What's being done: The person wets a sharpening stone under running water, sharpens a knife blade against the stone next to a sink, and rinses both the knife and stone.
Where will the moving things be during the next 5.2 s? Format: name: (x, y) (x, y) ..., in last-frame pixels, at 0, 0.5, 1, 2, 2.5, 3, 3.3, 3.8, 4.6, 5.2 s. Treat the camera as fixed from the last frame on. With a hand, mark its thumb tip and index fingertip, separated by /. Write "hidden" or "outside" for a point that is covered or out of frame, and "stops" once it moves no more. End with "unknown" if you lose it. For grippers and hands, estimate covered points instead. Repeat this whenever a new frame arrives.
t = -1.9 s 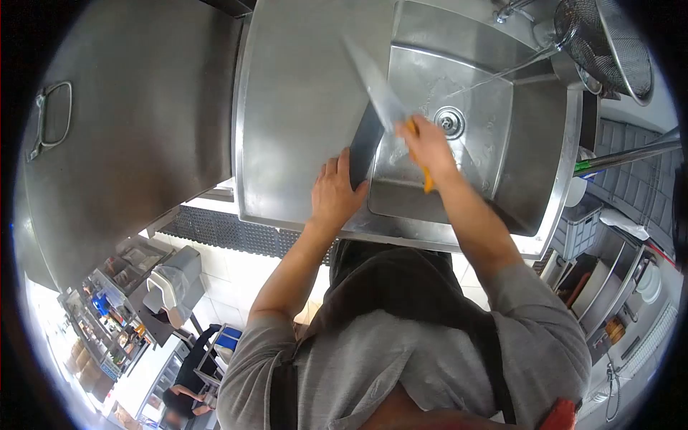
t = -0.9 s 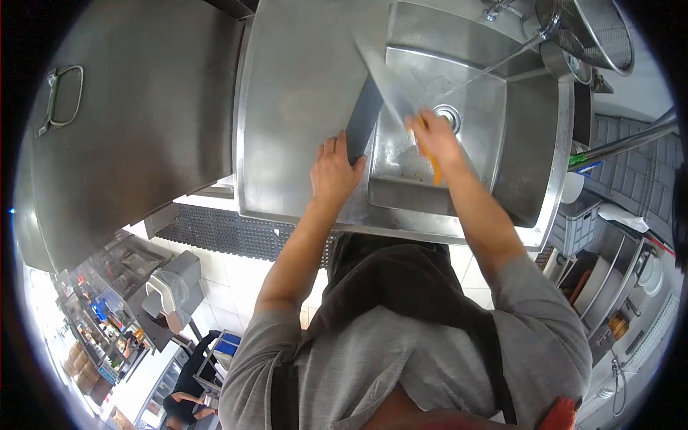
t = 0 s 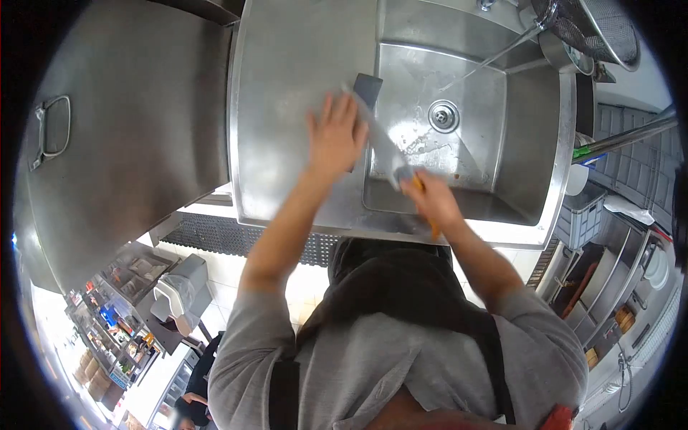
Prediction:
large knife with orange handle: (396, 161) (402, 171) (396, 169) (357, 121) (419, 144) (412, 129) (424, 157) (425, 143) (406, 168) (365, 80)
left hand: (363, 126)/(352, 103) (373, 134)/(364, 108) (367, 132)/(357, 105) (314, 116)/(302, 99) (384, 139)/(373, 115) (377, 114)/(361, 88) (396, 148)/(378, 119) (400, 122)/(384, 95) (373, 158)/(355, 133) (336, 42)/(320, 7)
right hand: (404, 185)/(410, 185) (412, 193)/(419, 197) (404, 194)/(413, 198) (390, 147)/(378, 125) (443, 174)/(442, 151) (433, 164)/(429, 139) (446, 193)/(444, 169) (447, 177)/(444, 152) (435, 202)/(431, 180) (383, 109)/(391, 96)

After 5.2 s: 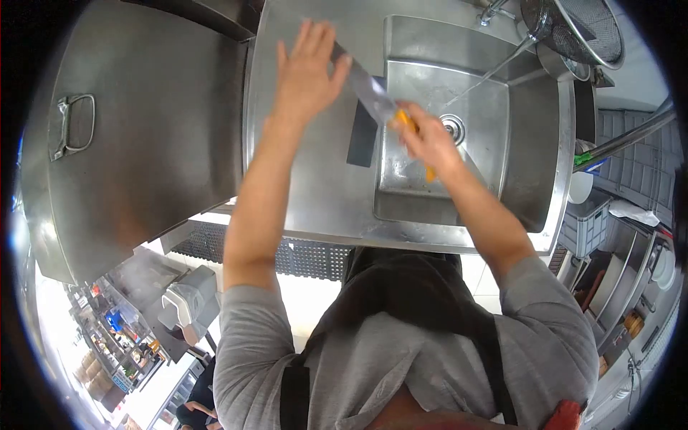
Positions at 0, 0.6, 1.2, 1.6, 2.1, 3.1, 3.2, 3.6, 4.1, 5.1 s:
large knife with orange handle: (374, 96) (368, 97) (367, 130) (366, 56) (381, 141) (375, 96) (392, 110) (407, 109) (418, 122) (414, 170)
left hand: (347, 60)/(332, 28) (359, 92)/(342, 68) (357, 127)/(339, 105) (347, 41)/(337, 20) (364, 144)/(355, 127) (357, 101)/(343, 82) (379, 115)/(365, 93) (396, 107)/(383, 83) (404, 118)/(394, 92) (406, 157)/(398, 128)
right hand: (390, 123)/(398, 111) (375, 114)/(389, 116) (380, 152)/(393, 153) (385, 71)/(384, 58) (420, 175)/(405, 154) (415, 130)/(400, 109) (431, 149)/(417, 126) (438, 158)/(429, 131) (441, 168)/(435, 142) (435, 209)/(440, 191)

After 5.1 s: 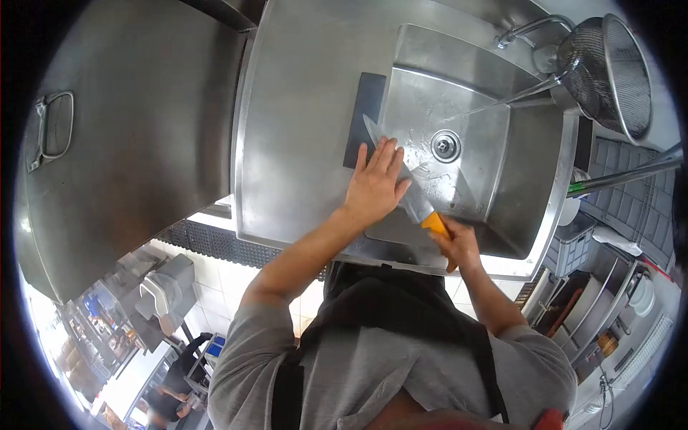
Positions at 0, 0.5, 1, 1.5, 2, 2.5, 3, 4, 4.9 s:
large knife with orange handle: (412, 193) (397, 171) (383, 143) (412, 183) (467, 95) (522, 101) (537, 174) (519, 174) (523, 179)
left hand: (406, 181)/(402, 151) (389, 149)/(377, 116) (372, 126)/(358, 92) (403, 166)/(387, 132) (415, 41)/(388, 12) (511, 106)/(502, 101) (520, 104)/(515, 102) (515, 164)/(511, 159) (528, 176)/(523, 156)
right hand: (428, 235)/(434, 215) (415, 206)/(422, 180) (402, 174)/(409, 153) (430, 218)/(436, 192) (478, 126)/(486, 110) (535, 134)/(536, 116) (545, 210)/(544, 193) (530, 218)/(540, 189) (524, 224)/(536, 203)

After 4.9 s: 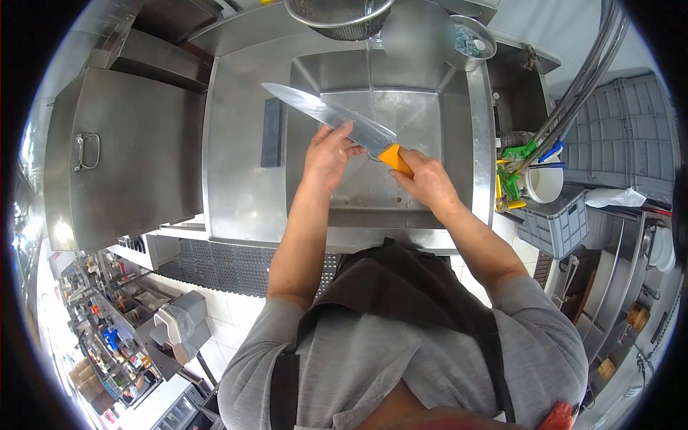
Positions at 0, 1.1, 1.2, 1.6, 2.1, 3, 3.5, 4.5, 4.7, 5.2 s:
large knife with orange handle: (359, 129) (381, 164) (374, 159) (307, 172) (249, 163) (211, 161) (214, 157) (181, 204) (190, 198) (299, 175)
dark gray rectangular sharpening stone: (272, 132) (272, 132) (272, 132) (272, 132) (272, 132) (353, 109) (363, 80) (276, 163) stops
left hand: (349, 122)/(352, 111) (330, 152)/(323, 145) (304, 154)/(298, 149) (253, 151)/(259, 152) (206, 167)/(211, 169) (179, 185)/(189, 182) (183, 182)/(195, 187) (141, 231)/(150, 232) (152, 219)/(159, 221) (237, 152)/(243, 152)
right hand: (393, 172)/(399, 148) (397, 203)/(404, 194) (392, 196)/(399, 178) (345, 197)/(344, 177) (303, 167)/(304, 147) (338, 110)/(350, 112) (351, 81)/(358, 83) (272, 178)/(289, 154) (288, 181)/(294, 157) (310, 197)/(306, 175)

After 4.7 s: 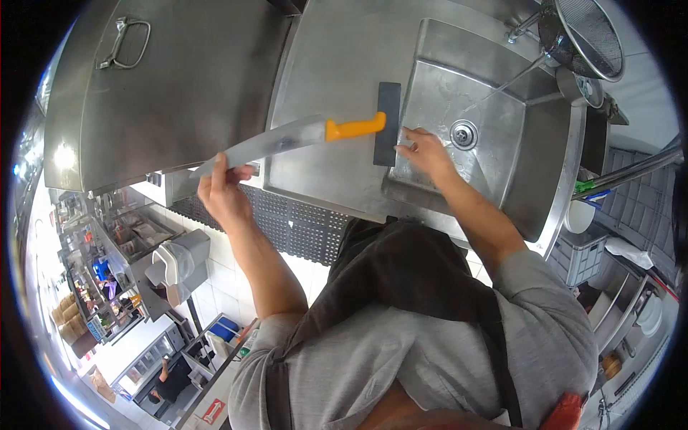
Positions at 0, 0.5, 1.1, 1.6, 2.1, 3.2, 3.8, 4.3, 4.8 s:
large knife with orange handle: (289, 137) (433, 150) (442, 167) (442, 173) (436, 166) (428, 123) (394, 98) (425, 132) (412, 77)
left hand: (218, 154)/(228, 160) (369, 98)/(368, 99) (407, 130)/(395, 107) (405, 139)/(390, 117) (402, 133)/(388, 112) unknown
right hand: (401, 148)/(410, 123) (439, 177)/(443, 153) (453, 192)/(456, 171) (451, 199)/(454, 179) (447, 194)/(453, 174) (435, 149)/(441, 128) (404, 122)/(409, 108) (431, 156)/(440, 137) (427, 104)/(429, 84)

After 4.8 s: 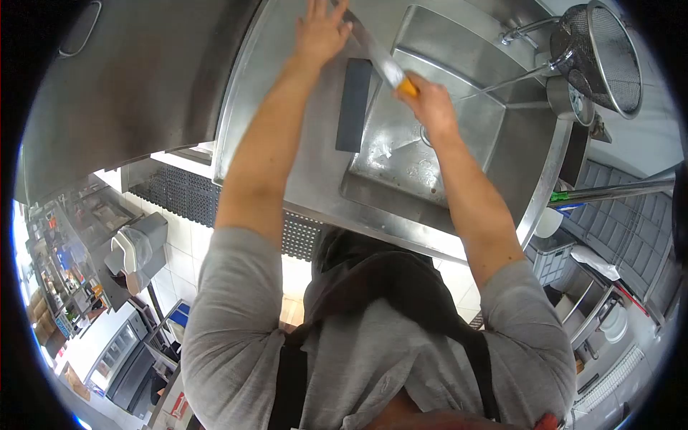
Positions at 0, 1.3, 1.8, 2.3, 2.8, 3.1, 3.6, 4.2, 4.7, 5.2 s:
large knife with orange handle: (388, 67) (407, 153) (415, 147) (405, 149) (401, 35) (496, 114) (505, 105) (519, 205) (511, 222) (511, 225)
dark gray rectangular sharpening stone: (353, 105) (353, 105) (353, 105) (353, 105) (353, 105) (365, 100) (373, 105) (535, 100) (556, 90) (562, 68)
left hand: (348, 24)/(341, 6) (367, 130)/(356, 106) (376, 126)/(363, 98) (380, 100)/(369, 67) outside (356, 103)/(325, 80) (370, 108)/(338, 88) (517, 86)/(511, 73) (531, 89)/(529, 68) (543, 66)/(540, 43)
right hand: (401, 99)/(407, 76) (427, 192)/(424, 172) (431, 183)/(429, 164) (416, 185)/(423, 160) (410, 66)/(416, 49) (490, 135)/(499, 125) (509, 143)/(526, 121) (507, 230)/(509, 219) (502, 244)/(503, 234) (501, 249)/(504, 238)

